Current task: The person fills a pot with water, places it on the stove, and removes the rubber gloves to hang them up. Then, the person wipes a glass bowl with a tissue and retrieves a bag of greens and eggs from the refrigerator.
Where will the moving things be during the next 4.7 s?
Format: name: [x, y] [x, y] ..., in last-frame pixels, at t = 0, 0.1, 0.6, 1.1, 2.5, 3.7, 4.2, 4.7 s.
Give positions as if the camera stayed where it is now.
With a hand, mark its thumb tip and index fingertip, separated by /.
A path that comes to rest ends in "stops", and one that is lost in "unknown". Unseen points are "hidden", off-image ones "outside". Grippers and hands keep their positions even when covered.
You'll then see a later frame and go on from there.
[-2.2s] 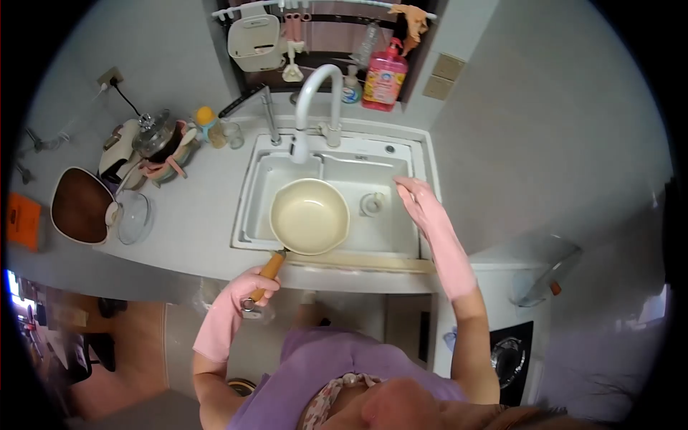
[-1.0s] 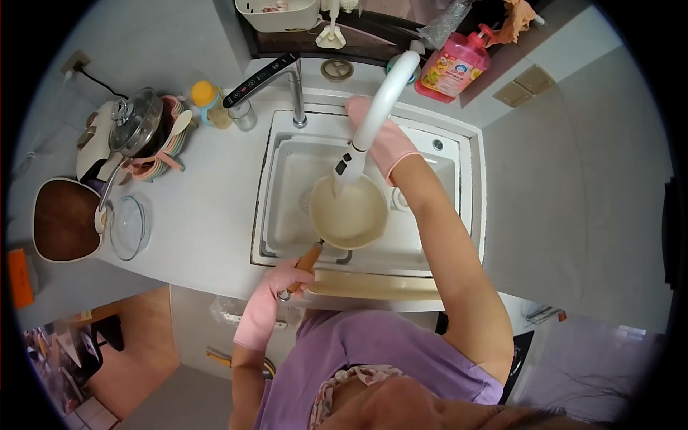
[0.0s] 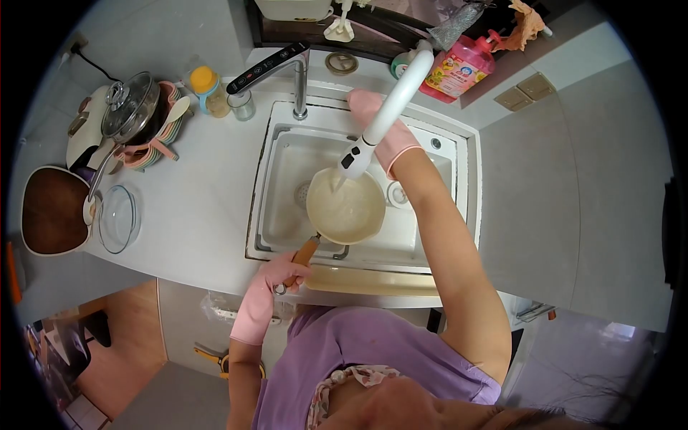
right hand: [360, 100]/[353, 101] [360, 100]/[353, 101] [360, 101]/[353, 101] [359, 100]/[350, 100] [356, 102]/[353, 102] [361, 112]/[361, 109] [372, 137]/[373, 133] [362, 127]/[364, 121]

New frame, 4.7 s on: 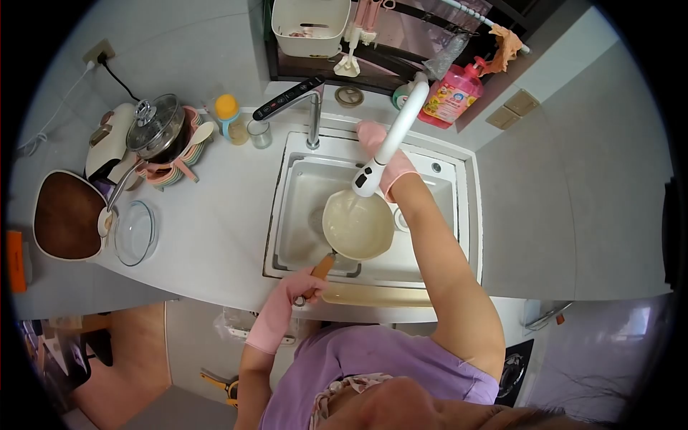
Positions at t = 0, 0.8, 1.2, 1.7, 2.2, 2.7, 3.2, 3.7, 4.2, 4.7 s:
cream saucepan with wooden handle: [358, 225] [363, 240] [439, 297] [515, 371] [525, 379] stops
pink rubber glove: [277, 310] [269, 323] [336, 379] [465, 398] [495, 379] [493, 386] [491, 388] [481, 380] [452, 406] [404, 410]
pink rubber glove: [393, 166] [459, 256] [457, 396] outside outside outside [458, 429] [456, 426] outside [438, 429]
white faucet handle: [364, 129] [379, 146] stops
left hand: [325, 287]/[323, 284] [322, 308]/[321, 302] [375, 367]/[378, 358] [481, 405]/[482, 401] [506, 397]/[505, 396] [505, 402]/[503, 399] [506, 404]/[503, 401] [506, 389]/[500, 386] [484, 396]/[484, 397] [440, 397]/[449, 389]
right hand: [370, 153]/[371, 149] [426, 214]/[426, 201] [461, 364]/[458, 359] outside [478, 421]/[471, 423] [475, 415]/[468, 417] [468, 413]/[468, 414] [465, 413]/[465, 411] [470, 419]/[465, 416] [453, 395]/[444, 394]

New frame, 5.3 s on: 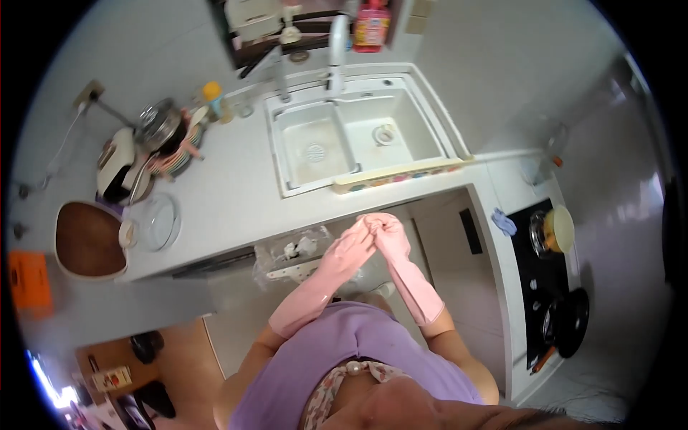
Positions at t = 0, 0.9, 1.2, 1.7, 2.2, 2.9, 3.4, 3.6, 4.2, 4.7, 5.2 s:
pink rubber glove: [326, 275] [317, 313] [323, 326] [367, 310] [381, 307] [366, 256] [396, 254] [387, 247] [392, 237] [402, 245] [407, 252]
pink rubber glove: [404, 269] [377, 277] [388, 280] [451, 266] [463, 278] [446, 319] [439, 311] [441, 314] [435, 305] [438, 294] [435, 303]
left hand: [352, 240]/[371, 222] [342, 271]/[340, 254] [350, 284]/[354, 273] [411, 261]/[409, 239] [413, 258]/[421, 239] [388, 250]/[392, 246] [418, 242]/[429, 248] [407, 239]/[404, 242] [418, 242]/[422, 242] [416, 253]/[414, 251] [428, 252]/[426, 248]
right hand: [369, 222]/[364, 224] [326, 251]/[331, 257] [329, 280]/[341, 277] [400, 249]/[400, 254] [420, 258]/[410, 247] [434, 278]/[418, 267] [437, 266]/[419, 248] [438, 279]/[423, 261] [431, 269]/[413, 246] [420, 254]/[428, 240] [426, 259]/[427, 248]

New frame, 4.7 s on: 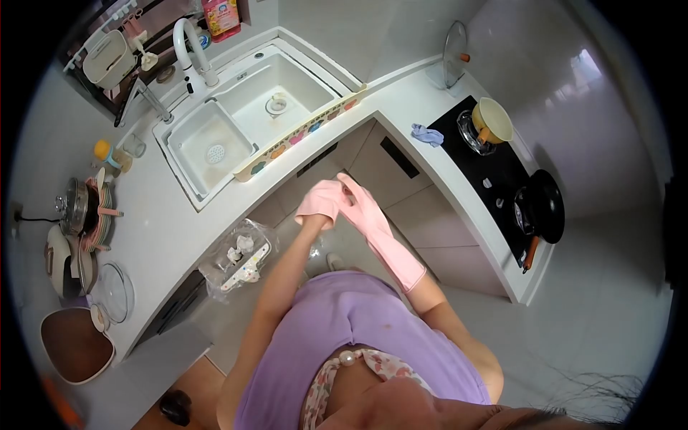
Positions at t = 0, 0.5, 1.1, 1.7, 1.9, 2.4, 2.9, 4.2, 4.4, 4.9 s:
pink rubber glove: [319, 202] [330, 206] [331, 194] [339, 198] [325, 184] [308, 157] [300, 166] [335, 217] [333, 225] [318, 219]
pink rubber glove: [378, 234] [382, 244] [378, 250] [393, 266] [386, 252] [353, 174] [350, 207] [314, 226] [342, 238] [333, 222]
left hand: [337, 204]/[334, 202] [350, 197]/[347, 193] [337, 181]/[347, 189] [349, 183]/[357, 189] [329, 175]/[340, 167] [320, 130]/[338, 131] [293, 136]/[318, 136] [336, 207]/[330, 198] [342, 215]/[335, 202] [329, 228]/[327, 227]
right hand: [338, 203]/[343, 185] [348, 205]/[347, 193] [352, 222]/[346, 200] [384, 249]/[374, 231] [392, 274]/[381, 257] [357, 238]/[375, 211] [363, 209]/[347, 209] [339, 235]/[340, 218] [345, 233]/[342, 223] [340, 227]/[337, 219]

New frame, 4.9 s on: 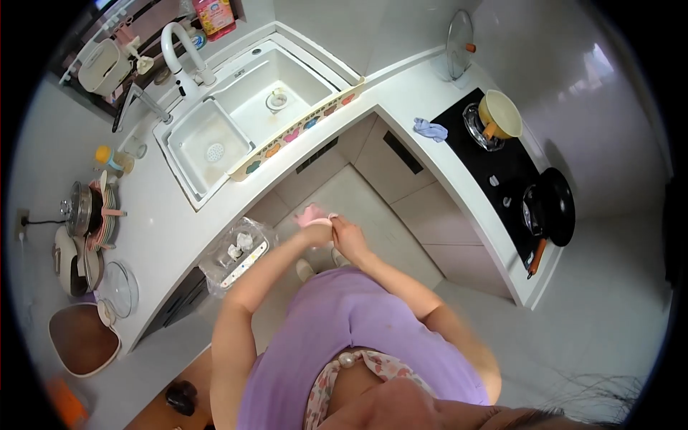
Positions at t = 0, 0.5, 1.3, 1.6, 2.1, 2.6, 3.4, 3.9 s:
pink rubber glove: [313, 218] [337, 229] [376, 170] [372, 156] [352, 128] [303, 144] [204, 55] [218, 52]
pink rubber glove: [328, 221] [342, 236] [376, 199] [435, 170] [381, 158] [334, 136] [222, 36] [224, 40]
left hand: [325, 228]/[323, 226] [333, 218]/[328, 203] [367, 147]/[360, 149] [366, 114]/[369, 115] [383, 84]/[380, 88] [302, 75]/[305, 77] [199, 17]/[196, 13] [213, 39]/[212, 34]
right hand: [333, 228]/[330, 220] [339, 208]/[334, 205] [382, 149]/[383, 142] [418, 118]/[416, 116] [393, 76]/[387, 85] [323, 80]/[319, 79] [213, 6]/outside outside

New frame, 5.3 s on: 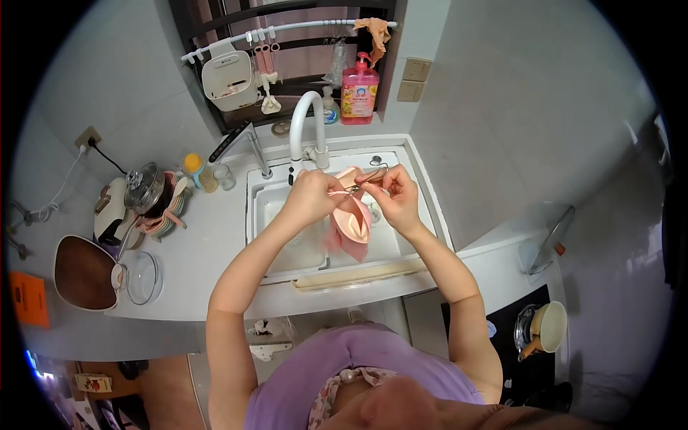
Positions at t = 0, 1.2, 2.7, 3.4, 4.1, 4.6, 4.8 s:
pink rubber glove: [344, 227] [319, 54] [299, 90] stops
pink rubber glove: [355, 223] [339, 38] [311, 74] stops
metal hook clip: [367, 180] outside [120, 152] hidden hidden hidden hidden
right hand: [367, 185]/[385, 186] outside [230, 320]/[151, 273] outside [450, 353]/[454, 349] [293, 340]/[285, 317] [183, 324]/[193, 299]

